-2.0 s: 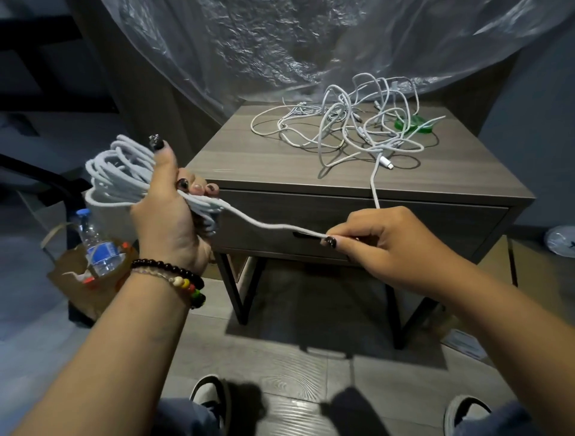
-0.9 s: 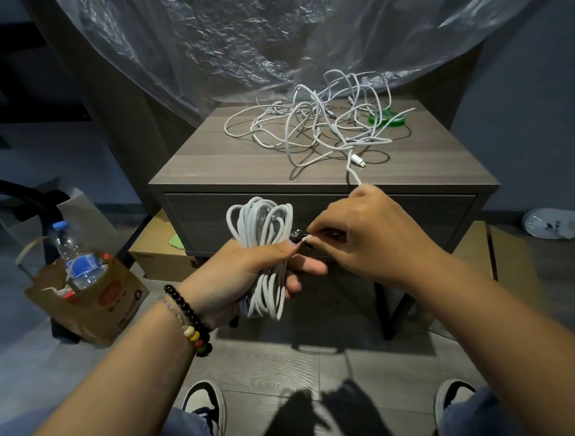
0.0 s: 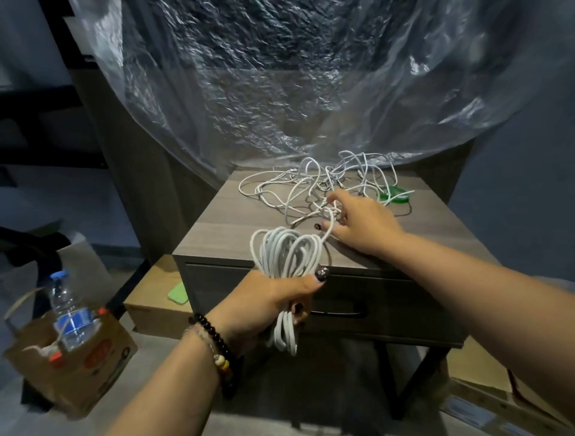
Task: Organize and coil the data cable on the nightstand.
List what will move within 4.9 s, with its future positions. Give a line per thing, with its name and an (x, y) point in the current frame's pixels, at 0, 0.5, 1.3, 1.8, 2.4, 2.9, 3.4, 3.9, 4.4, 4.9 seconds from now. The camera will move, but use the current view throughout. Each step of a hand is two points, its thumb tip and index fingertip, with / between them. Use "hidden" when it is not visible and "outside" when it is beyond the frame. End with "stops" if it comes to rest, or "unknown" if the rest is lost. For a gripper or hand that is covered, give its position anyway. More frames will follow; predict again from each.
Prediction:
white data cable: (287, 268) (247, 250) (219, 250) (229, 242) (252, 256) (320, 313) (293, 294) (325, 315) (319, 304) (286, 287)
left hand: (327, 282)/(319, 283) (276, 249)/(279, 259) (248, 245)/(242, 254) (266, 237)/(257, 255) (285, 256)/(285, 267) (351, 334)/(357, 312) (339, 310)/(327, 300) (363, 338)/(344, 315) (355, 298)/(334, 318) (305, 273)/(308, 279)
right hand: (322, 221)/(327, 201) (329, 105)/(336, 110) (356, 51)/(374, 66) outside/(339, 15) (397, 300)/(359, 261) (382, 318)/(383, 254) (402, 304)/(392, 322) (382, 326)/(364, 312) (361, 357)/(339, 326) (350, 394)/(320, 356)

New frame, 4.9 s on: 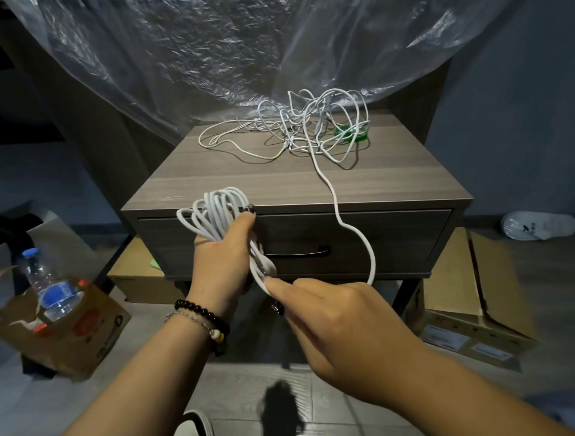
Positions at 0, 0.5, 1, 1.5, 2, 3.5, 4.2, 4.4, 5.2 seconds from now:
white data cable: (226, 223) (197, 232) (235, 252) (259, 275) (273, 299) (213, 230) (167, 232) (186, 238) (285, 289)
left hand: (252, 211)/(255, 217) (196, 191)/(203, 214) (262, 230)/(269, 230) (297, 282)/(317, 291) (293, 330)/(296, 315) (248, 222)/(244, 217) (165, 194)/(168, 212) (199, 197)/(199, 210) (327, 306)/(343, 285)
right hand: (289, 315)/(264, 286) (304, 287)/(290, 289) (315, 274)/(310, 276) (315, 286)/(324, 283) (310, 245)/(336, 239) (286, 296)/(256, 269) (319, 288)/(306, 295) (328, 293)/(325, 300) (339, 260)/(336, 265)

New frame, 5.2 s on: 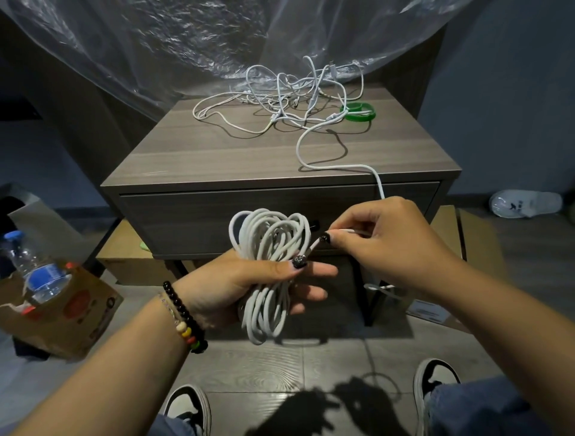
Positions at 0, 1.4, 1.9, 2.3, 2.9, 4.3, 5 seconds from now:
white data cable: (270, 261) (239, 222) (241, 217) (245, 219) (225, 212) (239, 232) (191, 204)
left hand: (309, 274)/(328, 255) (272, 214)/(269, 214) (277, 200)/(273, 209) (280, 229)/(277, 224) (245, 188)/(249, 190) (282, 229)/(288, 233) (224, 185)/(228, 199)
right hand: (325, 232)/(322, 236) (311, 229)/(291, 215) (306, 247)/(280, 227) (286, 272)/(285, 277) (291, 273)/(290, 287) (294, 284)/(292, 271) (307, 254)/(300, 248)

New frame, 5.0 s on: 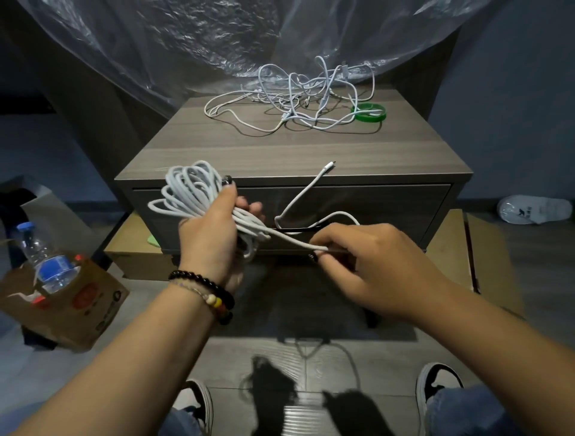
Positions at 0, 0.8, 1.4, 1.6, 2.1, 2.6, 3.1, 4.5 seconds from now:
white data cable: (205, 200) (239, 203) (164, 197) (167, 205) (143, 214) (171, 222) (280, 238) (235, 206)
left hand: (237, 182)/(241, 196) (275, 189)/(262, 215) (196, 179)/(195, 195) (197, 192)/(191, 202) (173, 202)/(172, 210) (201, 216)/(203, 229) (313, 249)/(329, 240) (265, 214)/(261, 214)
right hand: (318, 252)/(310, 246) (313, 236)/(313, 201) (297, 248)/(308, 262) (329, 232)/(343, 244) (365, 225)/(382, 248) (396, 213)/(413, 248) (327, 229)/(331, 265) (335, 262)/(368, 278)

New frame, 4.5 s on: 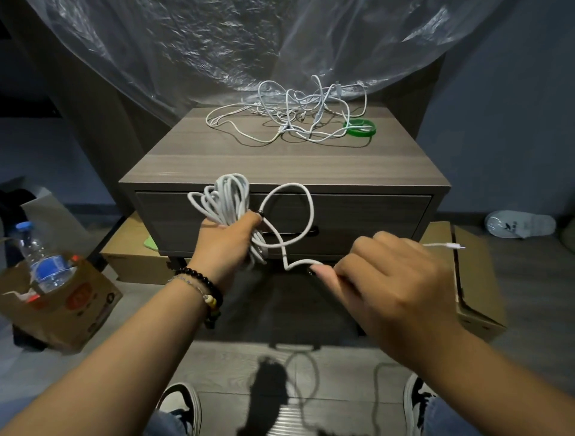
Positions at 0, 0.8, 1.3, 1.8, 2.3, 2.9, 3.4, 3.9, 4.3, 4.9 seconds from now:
white data cable: (232, 209) (264, 211) (234, 192) (207, 189) (222, 203) (288, 258) (284, 262) (275, 253) (291, 270) (261, 226)
left hand: (259, 217)/(256, 218) (289, 225)/(300, 224) (273, 199)/(284, 186) (223, 159)/(227, 180) (250, 186)/(254, 197) (323, 279)/(329, 259) (310, 288)/(318, 273) (270, 272)/(270, 261) (291, 287)/(287, 280) (299, 227)/(294, 221)
right hand: (320, 260)/(350, 276) (306, 283)/(317, 241) (306, 259)/(294, 252) (313, 249)/(305, 268) (328, 242)/(326, 248) (338, 227)/(334, 229) (329, 237)/(324, 244) (342, 239)/(335, 253) (311, 231)/(304, 237) (323, 232)/(313, 232)

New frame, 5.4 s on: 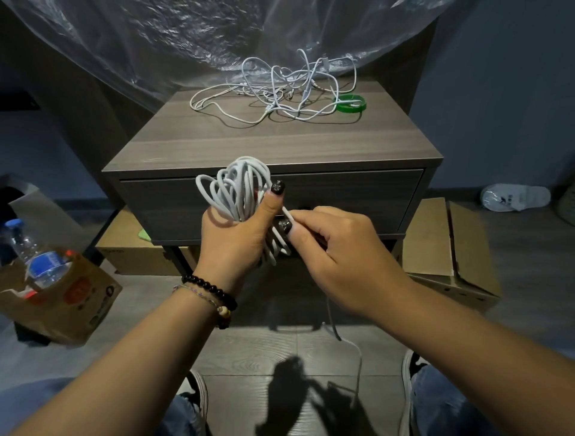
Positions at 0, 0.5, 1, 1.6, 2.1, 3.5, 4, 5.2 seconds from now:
white data cable: (241, 196) (236, 193) (165, 183) (190, 192) (244, 205) (295, 253) (249, 213) (252, 198)
left hand: (281, 187)/(273, 187) (274, 194)/(269, 197) (203, 169)/(195, 177) (196, 156)/(203, 172) (276, 213)/(280, 210) (283, 269)/(287, 247) (281, 223)/(275, 215) (262, 189)/(293, 190)
right hand: (289, 223)/(282, 234) (276, 244)/(270, 231) (262, 252)/(240, 238) (293, 236)/(285, 254) (307, 231)/(320, 237) (320, 210)/(305, 210) (317, 203)/(305, 210) (283, 247)/(268, 235)

